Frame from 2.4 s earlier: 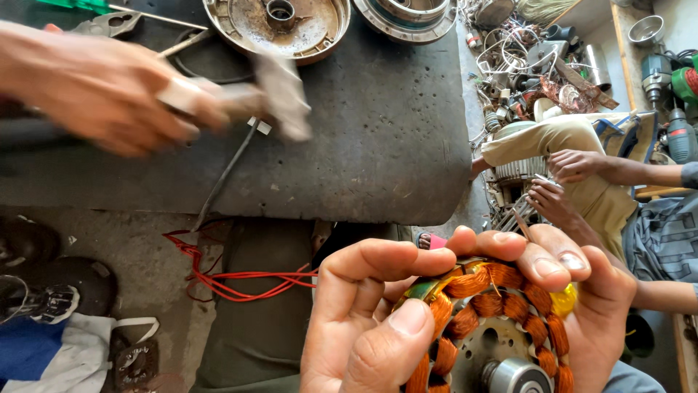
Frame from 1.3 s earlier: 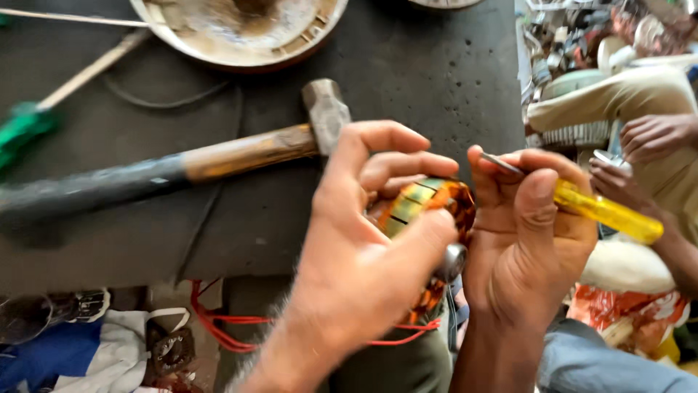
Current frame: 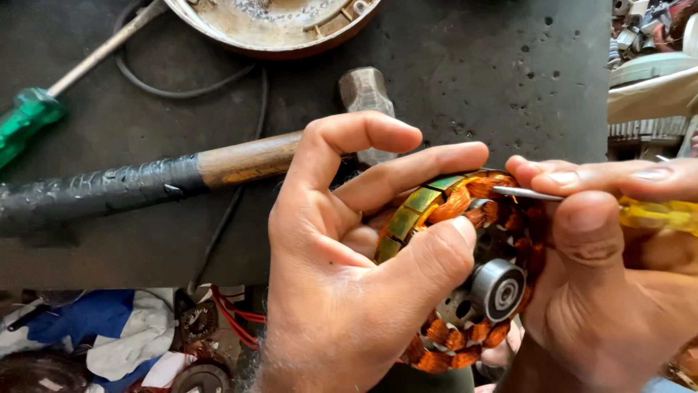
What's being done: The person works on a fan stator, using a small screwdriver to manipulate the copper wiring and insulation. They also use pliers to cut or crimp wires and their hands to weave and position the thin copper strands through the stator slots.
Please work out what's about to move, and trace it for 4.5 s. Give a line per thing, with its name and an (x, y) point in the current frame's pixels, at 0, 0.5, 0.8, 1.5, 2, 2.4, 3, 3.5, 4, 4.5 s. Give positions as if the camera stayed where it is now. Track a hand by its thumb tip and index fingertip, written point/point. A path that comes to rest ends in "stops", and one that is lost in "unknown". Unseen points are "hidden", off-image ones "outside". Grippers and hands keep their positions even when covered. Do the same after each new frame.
fan stator with copper windings: (464, 267) (462, 262) (459, 260) (464, 260) (465, 246) (510, 225) (516, 225) (520, 224) (530, 220) (534, 219)
small yellow screwdriver: (633, 212) (623, 210) (616, 207) (632, 203) (603, 243) (619, 262) (693, 335) (643, 301) (654, 278) (652, 271)
left hand: (464, 231)/(408, 138) (464, 227)/(411, 141) (463, 229)/(412, 144) (466, 231)/(413, 149) (483, 248)/(426, 173) (522, 248)/(523, 193) (518, 235)/(523, 193) (532, 227)/(539, 187) (539, 224)/(548, 179) (542, 227)/(556, 177)
right hand: (571, 199)/(603, 196) (573, 199)/(599, 196) (570, 199)/(594, 200) (609, 211)/(603, 206) (557, 200)/(552, 167) (575, 220)/(596, 185) (629, 302)/(677, 274) (585, 258)/(618, 263) (593, 245)/(631, 250) (592, 239)/(627, 245)

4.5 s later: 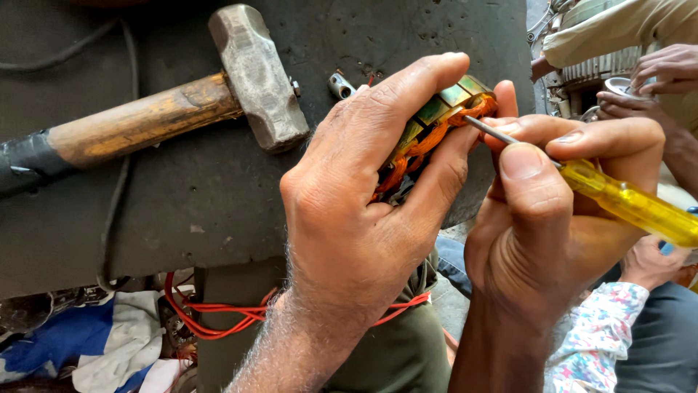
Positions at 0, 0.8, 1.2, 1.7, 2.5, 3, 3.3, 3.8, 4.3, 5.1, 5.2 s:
fan stator with copper windings: (438, 133) (452, 121) (454, 130) (461, 145) (470, 144) (473, 144) (478, 141) (482, 147) (443, 173) (432, 179) (432, 179)
small yellow screwdriver: (587, 180) (576, 174) (587, 169) (608, 175) (582, 205) (576, 212) (573, 206) (600, 207) (585, 228) (541, 261) (541, 262)
left hand: (454, 144)/(446, 76) (452, 137)/(431, 89) (444, 139)/(442, 93) (462, 164)/(460, 91) (448, 161)/(452, 95) (448, 163)/(455, 99) (454, 160)/(459, 102) (461, 166)/(463, 101) (425, 197)/(409, 161) (441, 277)/(413, 199) (439, 283)/(413, 201)
right hand: (523, 156)/(561, 157) (502, 160)/(551, 156) (506, 145)/(556, 148) (533, 154)/(578, 150) (510, 169)/(562, 173) (499, 169)/(555, 177) (495, 167)/(550, 176) (532, 182)/(572, 183) (511, 192)/(559, 198) (463, 195)/(518, 206) (464, 197)/(520, 209)

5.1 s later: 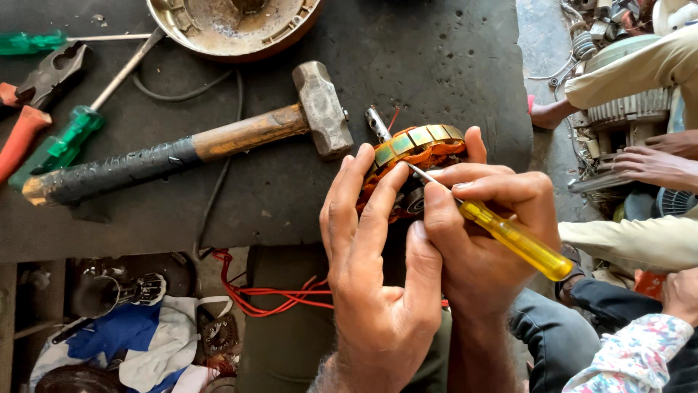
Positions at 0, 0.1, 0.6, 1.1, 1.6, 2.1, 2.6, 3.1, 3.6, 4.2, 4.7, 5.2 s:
fan stator with copper windings: (414, 166) (414, 166) (411, 169) (417, 163) (416, 165) (417, 168) (421, 167) (421, 167) (442, 146) (443, 139) (447, 137) (450, 135)
small yellow screwdriver: (493, 223) (493, 223) (506, 220) (500, 219) (494, 228) (507, 211) (512, 209) (490, 221) (495, 210) (496, 201) stops
left hand: (421, 231)/(400, 177) (420, 235)/(401, 179) (424, 241)/(410, 182) (432, 239)/(403, 179) (425, 238)/(408, 168) (422, 237)/(415, 169) (421, 239)/(416, 176) (410, 218)/(389, 143) (438, 175)/(423, 126) (439, 165)/(430, 116) (440, 166)/(432, 114) (445, 167)/(453, 118)
right hand: (439, 180)/(474, 185) (439, 181)/(475, 186) (452, 186)/(485, 191) (453, 181)/(484, 192) (449, 181)/(482, 190) (456, 180)/(490, 182) (463, 185)/(492, 190) (449, 182)/(479, 192) (457, 169)/(490, 177) (463, 160)/(495, 168) (462, 160)/(495, 168) (461, 158)/(489, 177)

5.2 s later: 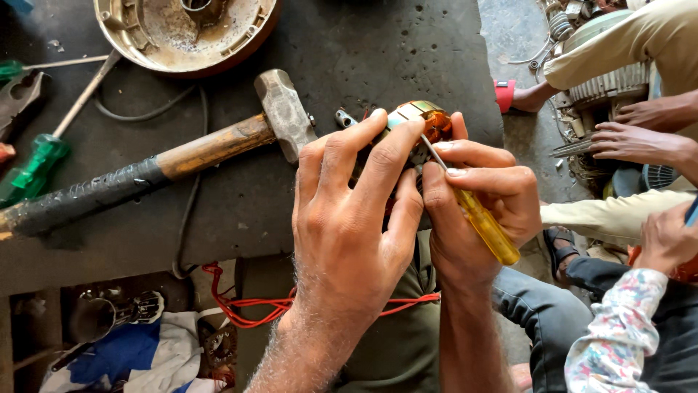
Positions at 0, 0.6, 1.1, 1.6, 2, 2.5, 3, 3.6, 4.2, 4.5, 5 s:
fan stator with copper windings: (414, 142) (415, 141) (414, 142) (414, 145) (417, 147) (410, 150) (411, 148) (409, 150) (400, 154) stops
small yellow screwdriver: (471, 204) (468, 203) (470, 201) (470, 198) (497, 196) (489, 192) (487, 189) (489, 186) (486, 186) stops
left hand: (411, 176)/(410, 128) (411, 179)/(413, 121) (409, 178)/(412, 126) (409, 181)/(406, 116) (409, 182)/(403, 125) (401, 183)/(397, 125) (403, 182)/(399, 121) (401, 185)/(406, 132) (401, 198)/(409, 143) (401, 203)/(410, 140) (408, 201)/(410, 138)
right hand: (431, 163)/(459, 180) (426, 164)/(457, 180) (429, 162)/(457, 179) (435, 162)/(463, 176) (457, 156)/(480, 164) (449, 157)/(477, 163) (447, 156)/(473, 165) (449, 158)/(475, 161) (446, 157)/(467, 168) stops

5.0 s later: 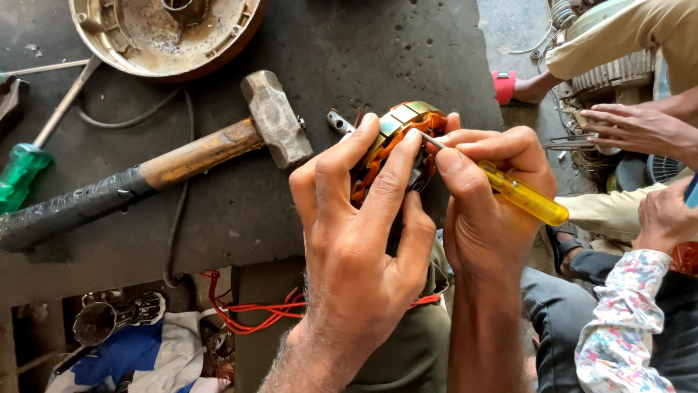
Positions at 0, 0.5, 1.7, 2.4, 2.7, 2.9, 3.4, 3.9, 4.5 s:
fan stator with copper windings: (399, 151) (399, 148) (403, 145) (393, 163) (387, 165) (382, 170) (383, 170) (379, 167) (376, 178)
small yellow screwdriver: (495, 178) (499, 176) (483, 189) (463, 222) (456, 225) (454, 225) (459, 218) (457, 217) (508, 221)
left hand: (411, 201)/(413, 135) (421, 214)/(415, 137) (444, 236)/(431, 162) (375, 188)/(366, 163) (376, 199)/(369, 167) (387, 215)/(376, 165) (399, 231)/(383, 169) (398, 242)/(374, 176) (377, 229)/(340, 182)
right hand: (448, 153)/(470, 161) (447, 152)/(469, 159) (436, 167)/(457, 174) (412, 184)/(435, 183) (405, 188)/(427, 187) (404, 187)/(423, 195) (408, 188)/(427, 193) (407, 193)/(424, 196) (457, 187)/(477, 190)

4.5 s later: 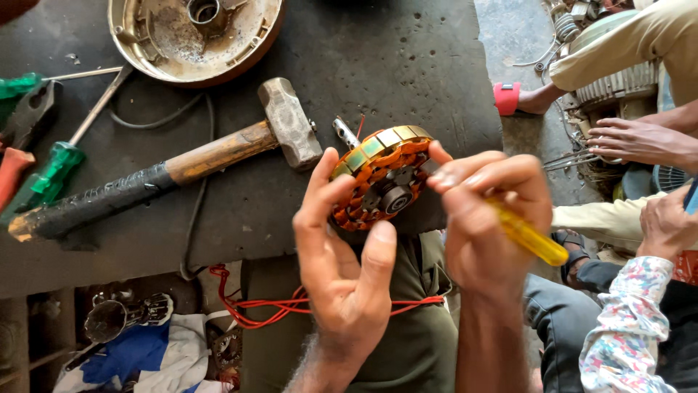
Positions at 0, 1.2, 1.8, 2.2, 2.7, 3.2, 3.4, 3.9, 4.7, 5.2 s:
fan stator with copper windings: (382, 178) (376, 182) (392, 189) (399, 216) (406, 199) (380, 184) stops
small yellow screwdriver: (504, 218) (466, 173) (493, 184) (506, 222) (484, 213) (446, 177) (450, 170) (440, 162) stops
left hand: (383, 225)/(349, 180) (359, 207)/(339, 168) (359, 230)/(349, 195) (383, 258)/(362, 216) (394, 176)/(401, 182) (325, 131)/(345, 137) (319, 131)/(336, 138) (335, 149)/(325, 114) stops
right hand: (457, 188)/(475, 190) (405, 174)/(417, 170) (436, 193)/(444, 180) (447, 220)/(451, 209) (431, 214)/(436, 200) (407, 186)/(412, 164) (409, 181)/(416, 166) (402, 176)/(406, 157) stops

